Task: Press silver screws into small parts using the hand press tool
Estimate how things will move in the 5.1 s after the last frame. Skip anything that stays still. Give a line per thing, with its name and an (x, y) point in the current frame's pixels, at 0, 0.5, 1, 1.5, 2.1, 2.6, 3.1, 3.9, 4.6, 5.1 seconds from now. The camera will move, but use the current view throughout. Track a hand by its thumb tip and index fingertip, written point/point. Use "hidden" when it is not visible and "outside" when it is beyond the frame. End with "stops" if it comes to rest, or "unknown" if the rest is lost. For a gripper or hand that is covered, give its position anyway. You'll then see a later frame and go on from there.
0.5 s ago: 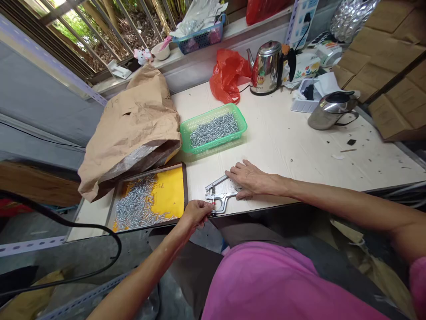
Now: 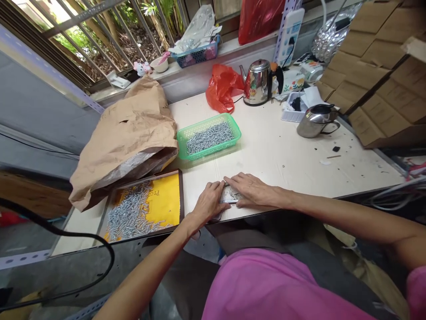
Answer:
silver hand press pliers: (226, 193) (230, 197) (228, 185) (212, 196) (220, 200) (220, 200) (220, 200) (219, 195) stops
left hand: (229, 205)/(228, 184) (230, 202)/(228, 200) (231, 191)/(228, 181) (252, 209)/(246, 194) (150, 193)/(155, 191) (156, 186)/(156, 189) (150, 207)/(156, 205) (186, 199)/(186, 200) (216, 207)/(211, 211) (217, 207)/(212, 213)
right hand: (238, 204)/(226, 181) (238, 198)/(238, 201) (234, 177)/(233, 178) (216, 189)/(215, 191) (197, 157)/(194, 159) (224, 162)/(224, 161) (231, 173)/(229, 173) (233, 197)/(232, 197) (238, 196)/(233, 197) (232, 199)/(223, 176)

